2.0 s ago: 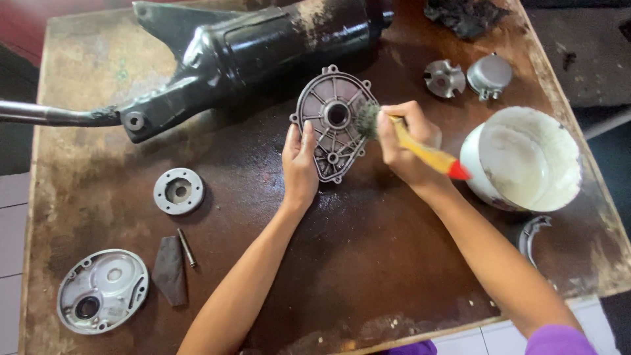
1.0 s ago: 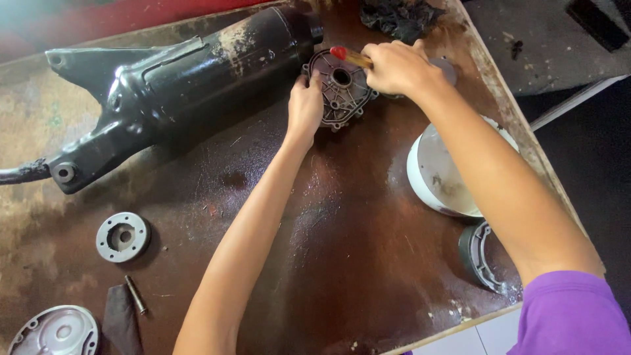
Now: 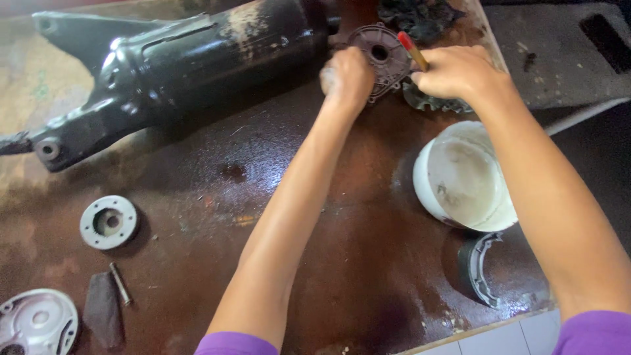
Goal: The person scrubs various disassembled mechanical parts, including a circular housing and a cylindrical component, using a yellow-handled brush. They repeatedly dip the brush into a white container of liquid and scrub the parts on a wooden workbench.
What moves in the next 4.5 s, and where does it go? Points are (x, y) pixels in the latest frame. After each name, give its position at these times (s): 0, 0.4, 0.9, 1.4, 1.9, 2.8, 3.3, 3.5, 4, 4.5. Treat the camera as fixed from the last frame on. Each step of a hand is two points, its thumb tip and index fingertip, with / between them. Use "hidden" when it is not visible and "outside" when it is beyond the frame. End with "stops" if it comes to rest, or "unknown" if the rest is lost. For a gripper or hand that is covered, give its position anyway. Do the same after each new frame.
yellow brush with red tip: (420, 60) (361, 101) (149, 175) (119, 188) (304, 140) (549, 143) (297, 186) (309, 167) (322, 165) (332, 160)
small round metal disc with holes: (108, 222) (108, 222) (110, 225) (118, 217) (194, 182) (318, 158) (254, 144) (254, 149) (261, 147) (256, 147)
left hand: (363, 63)/(358, 69) (344, 89)/(330, 87) (123, 217)/(97, 198) (141, 227)/(107, 218) (218, 185)/(211, 168) (296, 133)/(332, 116) (222, 128)/(256, 102) (225, 131)/(262, 109) (231, 129)/(268, 111) (226, 129)/(264, 115)
right hand: (416, 80)/(416, 69) (353, 113)/(359, 100) (100, 196)/(128, 184) (67, 213)/(90, 205) (241, 156)/(262, 151) (490, 136)/(494, 137) (255, 168)/(259, 159) (281, 132)/(286, 130) (296, 130)/(301, 128) (305, 129)/(308, 129)

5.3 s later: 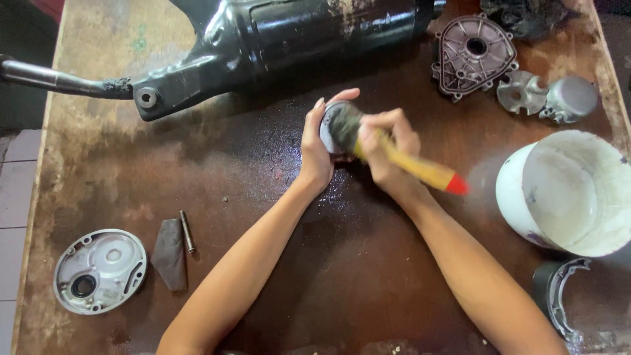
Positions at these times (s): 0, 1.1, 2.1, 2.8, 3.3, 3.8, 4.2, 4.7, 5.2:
yellow brush with red tip: (397, 157) (397, 167) (395, 167) (399, 159) (407, 158) (415, 153) (412, 139) (417, 136) (411, 136)
small round metal disc with holes: (339, 127) (345, 131) (341, 129) (330, 123) (325, 121) (323, 120) (324, 113) (333, 116) (345, 122)
left hand: (318, 103)/(357, 94) (330, 103)/(360, 86) (319, 95)/(354, 80) (303, 96)/(353, 82) (298, 96)/(337, 81) (297, 102)/(333, 87) (296, 101)/(330, 87) (309, 97)/(341, 79) (322, 95)/(359, 82)
right hand: (378, 119)/(379, 123) (356, 146)/(360, 136) (360, 138)/(366, 133) (369, 127)/(374, 125) (374, 124)/(379, 124) (375, 126)/(382, 127) (385, 111)/(387, 112) (388, 108)/(387, 110) (376, 114)/(379, 111)

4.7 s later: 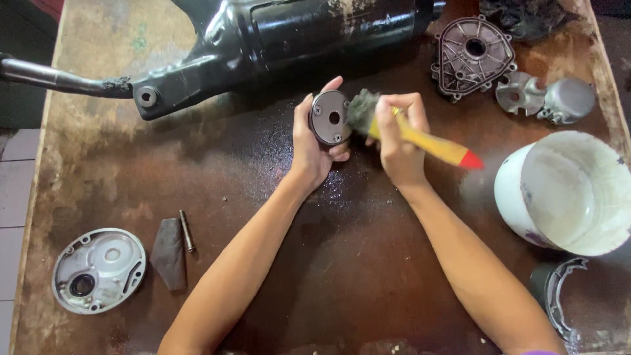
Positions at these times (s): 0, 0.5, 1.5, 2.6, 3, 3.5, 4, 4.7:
yellow brush with red tip: (414, 137) (408, 137) (403, 147) (409, 153) (412, 160) (404, 145) (409, 147) (382, 164)
small round metal disc with holes: (331, 117) (342, 123) (341, 122) (339, 120) (332, 117) (338, 119) (340, 129) (338, 125)
left hand: (307, 98)/(339, 80) (320, 97)/(357, 83) (324, 100)/(354, 81) (327, 95)/(334, 89) (312, 91)/(334, 100) (313, 90)/(346, 87) (322, 100)/(357, 83) (316, 102)/(356, 93)
right hand: (385, 109)/(384, 111) (373, 115)/(376, 112) (354, 136)/(361, 134) (382, 120)/(385, 116) (370, 139)/(377, 138) (366, 122)/(370, 120) (365, 126)/(366, 126) (348, 138)/(357, 123)

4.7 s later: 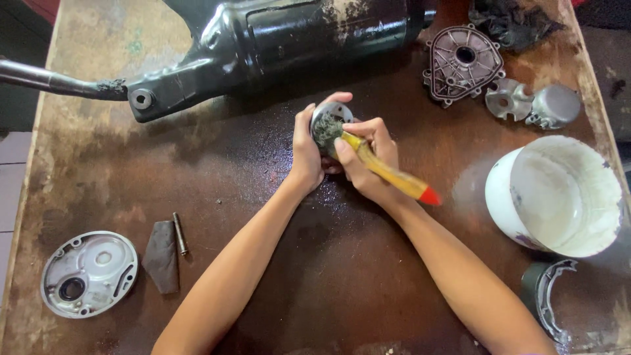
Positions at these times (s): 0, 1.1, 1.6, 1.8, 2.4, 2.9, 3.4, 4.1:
yellow brush with red tip: (376, 165) (398, 147) (386, 151) (384, 165) (406, 135) (396, 139) (394, 154) (385, 164)
left hand: (310, 103)/(349, 95) (312, 101)/(354, 117) (311, 102)/(348, 117) (318, 101)/(352, 109) (322, 98)/(358, 109) (318, 99)/(355, 113) (314, 92)/(359, 119) (320, 96)/(353, 108)
right hand: (341, 139)/(351, 124) (358, 129)/(364, 121) (345, 133)/(350, 127) (352, 133)/(360, 129) (369, 118)/(365, 117) (362, 124)/(357, 123) (350, 136)/(353, 130) (353, 130)/(358, 122)

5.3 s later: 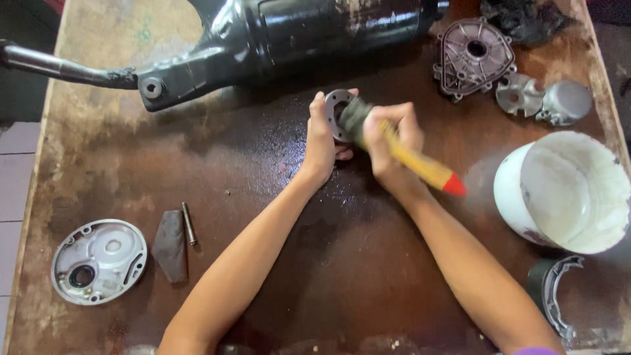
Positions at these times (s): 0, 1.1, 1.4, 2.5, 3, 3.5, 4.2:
yellow brush with red tip: (401, 153) (402, 147) (407, 143) (383, 158) (377, 164) (383, 165) (420, 133)
small round metal disc with holes: (343, 115) (327, 111) (329, 113) (343, 119) (347, 119) (349, 120) (352, 126)
left hand: (318, 96)/(357, 98) (301, 90)/(348, 82) (304, 89)/(351, 80) (326, 96)/(360, 94) (327, 96)/(361, 91) (329, 96)/(361, 95) (340, 96)/(374, 98)
right hand: (379, 115)/(383, 113) (360, 127)/(364, 126) (372, 121)/(375, 120) (366, 115)/(375, 112) (354, 120)/(363, 116) (359, 126)/(366, 120) (399, 101)/(392, 104)

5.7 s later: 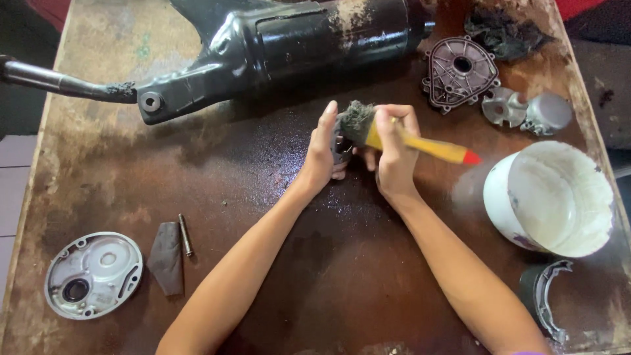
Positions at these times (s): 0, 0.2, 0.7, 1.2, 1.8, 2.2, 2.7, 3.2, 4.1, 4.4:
yellow brush with red tip: (409, 141) (398, 153) (395, 153) (392, 161) (406, 151) (390, 165) (391, 164) (399, 157) (390, 161) (396, 156)
left hand: (326, 108)/(355, 132) (324, 107)/(356, 128) (317, 109)/(353, 137) (329, 111)/(356, 116) (324, 105)/(356, 122) (322, 106)/(353, 124) (322, 107)/(352, 115) (322, 106)/(352, 121) (316, 104)/(354, 114) (313, 102)/(349, 122)
right hand: (374, 124)/(368, 124) (358, 137)/(358, 134) (357, 136)/(359, 132) (360, 137)/(365, 132) (365, 133)/(367, 134) (367, 134)/(371, 132) (373, 128)/(375, 124) (380, 121)/(379, 126) (349, 140)/(352, 135) (352, 136)/(355, 138)

